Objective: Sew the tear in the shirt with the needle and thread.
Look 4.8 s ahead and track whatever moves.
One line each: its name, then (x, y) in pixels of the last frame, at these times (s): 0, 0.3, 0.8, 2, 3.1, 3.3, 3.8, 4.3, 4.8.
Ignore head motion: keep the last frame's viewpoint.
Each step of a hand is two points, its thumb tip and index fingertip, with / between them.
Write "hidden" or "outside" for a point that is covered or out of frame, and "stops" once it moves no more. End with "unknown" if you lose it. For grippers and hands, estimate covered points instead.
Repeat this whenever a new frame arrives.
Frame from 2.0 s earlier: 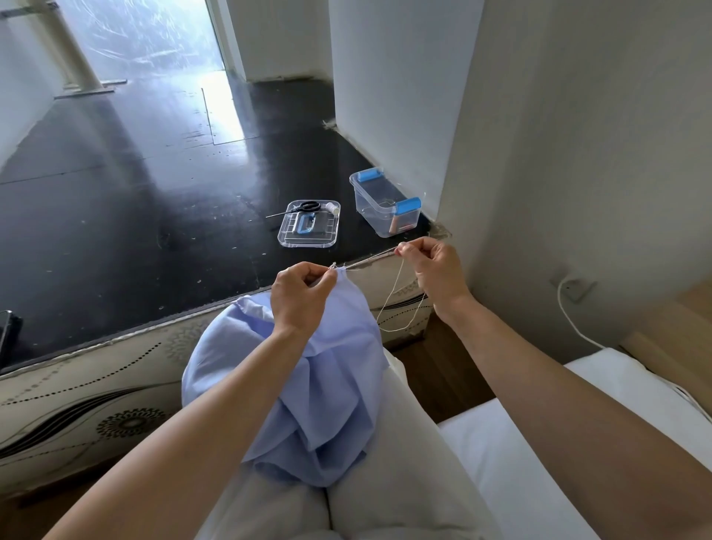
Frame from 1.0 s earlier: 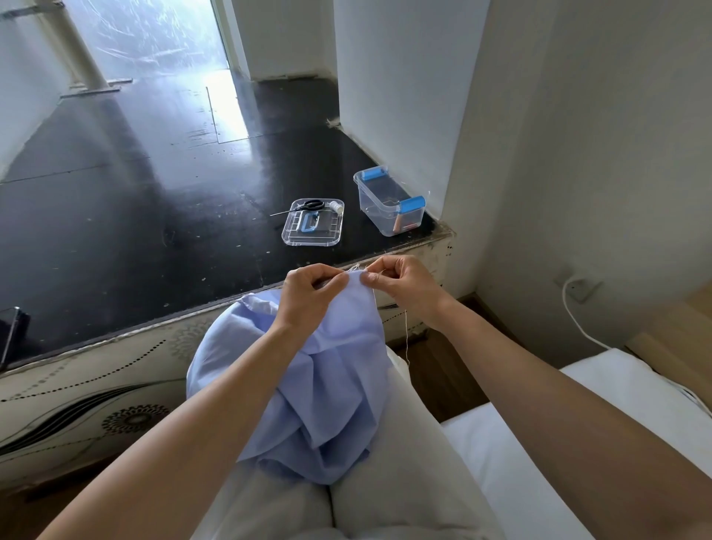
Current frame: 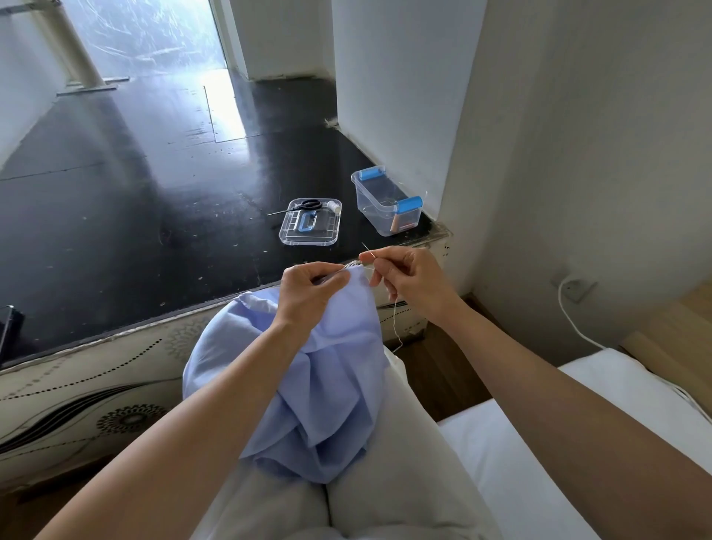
sewing needle with white thread: (369, 252) (360, 271) (357, 274) (359, 285) (346, 304) stops
left hand: (347, 272)/(346, 264) (347, 271)/(347, 267) (348, 271)/(348, 268) (346, 285)/(348, 285) (337, 308)/(341, 315) (331, 310)/(335, 317) (334, 307)/(334, 311) stops
right hand: (375, 260)/(363, 256) (370, 276)/(359, 269) (369, 277)/(358, 270) (367, 289)/(359, 288) (356, 304)/(346, 308) (352, 306)/(342, 309) (356, 304)/(348, 308) (351, 306)/(341, 307) (355, 303)/(347, 304)

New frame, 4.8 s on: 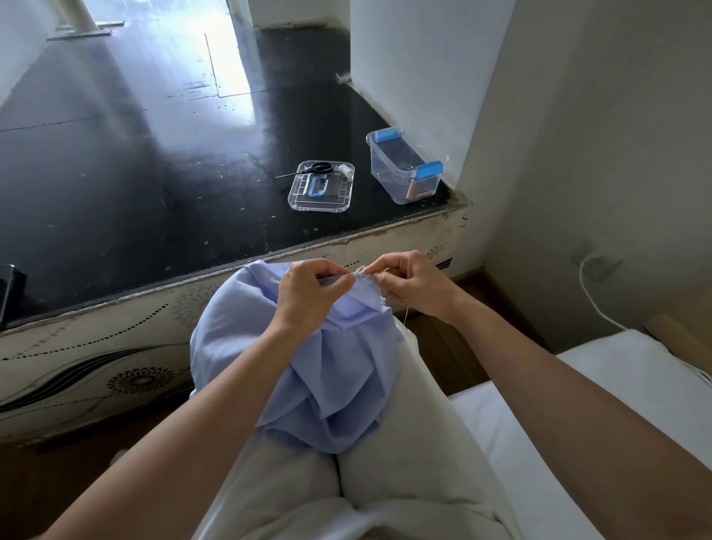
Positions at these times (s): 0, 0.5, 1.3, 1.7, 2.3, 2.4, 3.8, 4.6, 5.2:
sewing needle with white thread: (363, 273) (367, 274) (366, 272) (370, 271) (360, 260) (360, 258) (351, 261) (346, 252) (355, 324)
left hand: (351, 274)/(351, 276) (357, 275)/(360, 279) (363, 271)/(368, 286) (361, 275)/(364, 278) (358, 265)/(360, 273) (357, 264)/(357, 272) (347, 253)/(349, 261) (341, 250)/(343, 250) (337, 245)/(336, 250)
right hand: (372, 274)/(363, 275) (378, 276)/(365, 278) (369, 271)/(364, 275) (371, 275)/(370, 278) (362, 261)/(362, 258) (362, 256)/(364, 250) (356, 262)/(359, 266) (337, 253)/(348, 254) (356, 321)/(355, 321)

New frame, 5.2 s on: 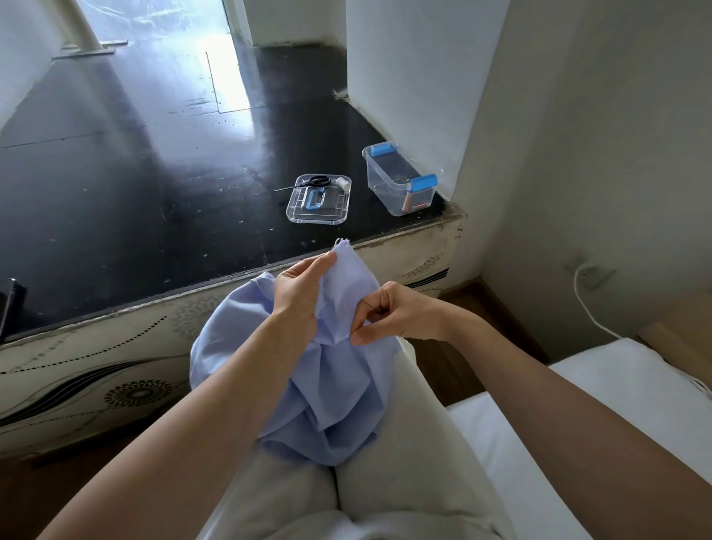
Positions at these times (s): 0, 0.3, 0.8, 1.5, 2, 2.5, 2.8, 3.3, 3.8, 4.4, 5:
sewing needle with white thread: (352, 335) (354, 354) (360, 259) (364, 254) (370, 264) hidden hidden hidden hidden hidden hidden
left hand: (334, 257)/(332, 262) (331, 250)/(328, 260) (340, 252)/(339, 261) (347, 261)/(349, 267) (352, 278)/(356, 273) (336, 292)/(327, 282) (327, 280)/(333, 286) (342, 287)/(326, 308) (326, 264)/(324, 264) (329, 267)/(326, 271) (356, 266)/(350, 263)
right hand: (353, 331)/(351, 332) (354, 353)/(353, 353) (354, 261)/(356, 263) (362, 254)/(361, 258) (363, 269)/(363, 271) (369, 262)/(372, 267) (374, 256)/(377, 262) (374, 262)/(376, 269) (370, 257)/(374, 265) (374, 260)/(373, 267) (370, 264)/(369, 269)

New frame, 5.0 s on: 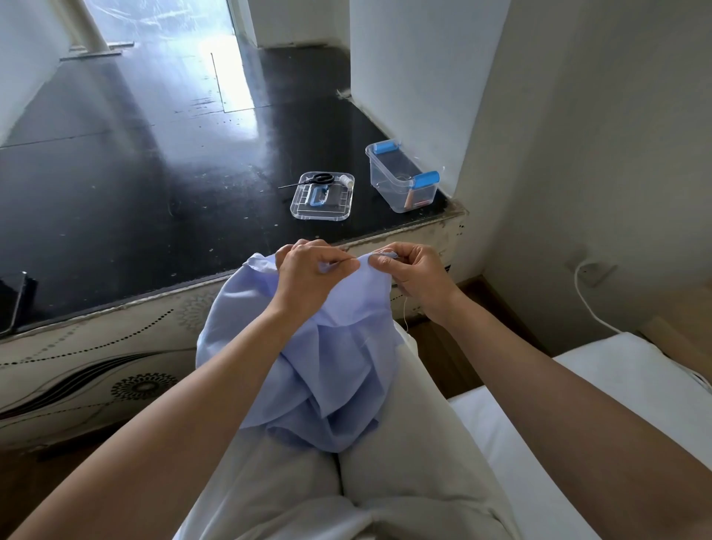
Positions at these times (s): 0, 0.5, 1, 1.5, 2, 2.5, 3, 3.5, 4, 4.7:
sewing needle with white thread: hidden hidden (376, 257) (386, 240) (375, 263) (373, 264) (374, 266) (372, 273) stops
left hand: (359, 257)/(354, 255) (354, 258)/(355, 258) (357, 261)/(362, 259) (355, 258)/(360, 256) (360, 256)/(366, 257) (357, 260)/(364, 256) (357, 264)/(361, 264) (363, 268)/(365, 269) (361, 267)/(358, 268) (360, 271)/(365, 273)
right hand: (373, 255)/(372, 261) (372, 259)/(370, 261) (375, 260)/(373, 261) (391, 249)/(386, 245) (388, 265)/(375, 255) (386, 266)/(375, 260) (378, 280)/(373, 272) (377, 280)/(372, 273) (382, 278)/(373, 275) (389, 276)/(372, 276)

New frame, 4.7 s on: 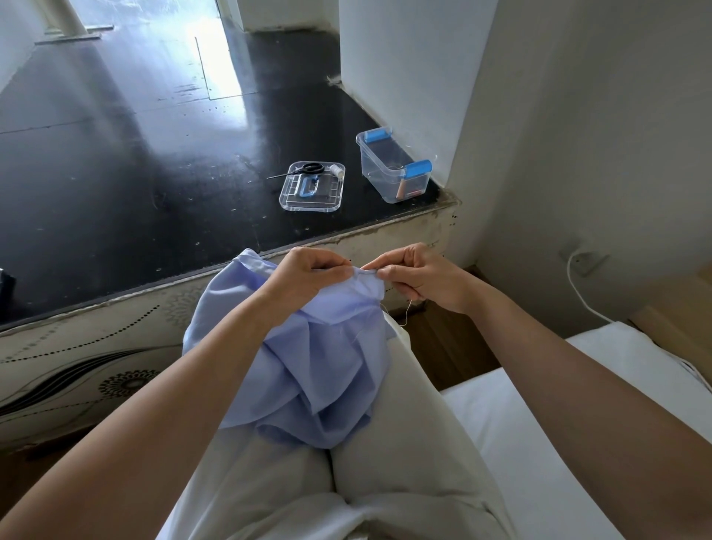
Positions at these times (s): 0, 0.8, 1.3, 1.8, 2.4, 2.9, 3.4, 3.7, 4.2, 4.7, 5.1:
sewing needle with white thread: (364, 269) (363, 267) (364, 264) (365, 259) (360, 258) (353, 254) (458, 216) (353, 245) (362, 323) (348, 249) (346, 291)
left hand: (349, 264)/(354, 266) (348, 266)/(351, 270) (350, 261)/(349, 264) (353, 260)/(356, 263) (355, 257)/(358, 262) (353, 258)/(357, 264) (333, 245)/(337, 250) (340, 242)/(340, 249) (324, 236)/(328, 241) (344, 236)/(343, 246) (330, 240)/(330, 246)
right hand: (379, 269)/(362, 270) (377, 267)/(361, 268) (377, 267)/(365, 266) (372, 263)/(360, 265) (364, 256)/(356, 247) (357, 248)/(358, 245) (452, 207)/(447, 215) (348, 249)/(353, 242) (362, 316)/(360, 320) (342, 247)/(353, 247) (343, 286)/(344, 289)

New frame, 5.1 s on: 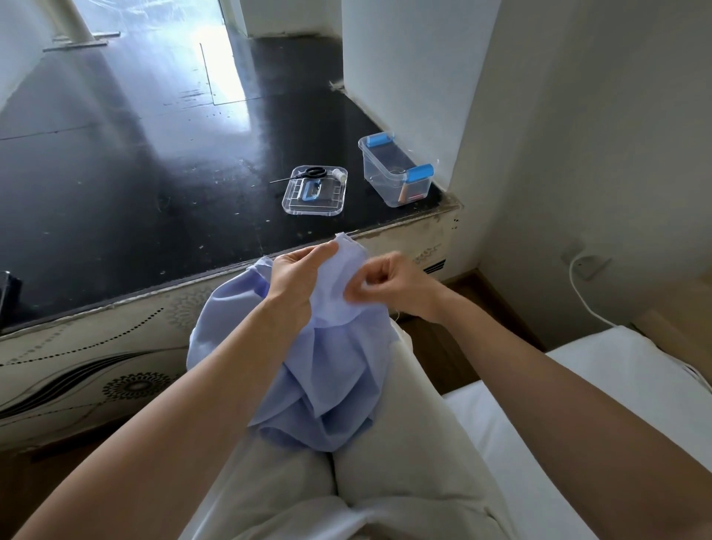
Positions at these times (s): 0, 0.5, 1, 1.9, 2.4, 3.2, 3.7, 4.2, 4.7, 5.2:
sewing needle with white thread: (348, 294) (349, 251) (350, 293) (378, 248) (380, 249) (388, 226) (368, 253) (366, 257) (368, 266) (373, 265)
left hand: (333, 244)/(333, 250) (344, 240)/(342, 253) (335, 241)/(337, 249) (346, 255)/(346, 257) (351, 253)/(352, 253) (353, 249)/(358, 250) (353, 248)/(357, 249) (350, 254)/(356, 242) (351, 260)/(353, 262) (348, 261)/(352, 259)
right hand: (346, 290)/(346, 293) (344, 250)/(354, 249) (348, 291)/(350, 291) (374, 251)/(375, 256) (376, 252)/(375, 256) (402, 238)/(393, 229) (385, 258)/(372, 246) (383, 262)/(370, 252) (372, 277)/(369, 272) (379, 270)/(372, 271)

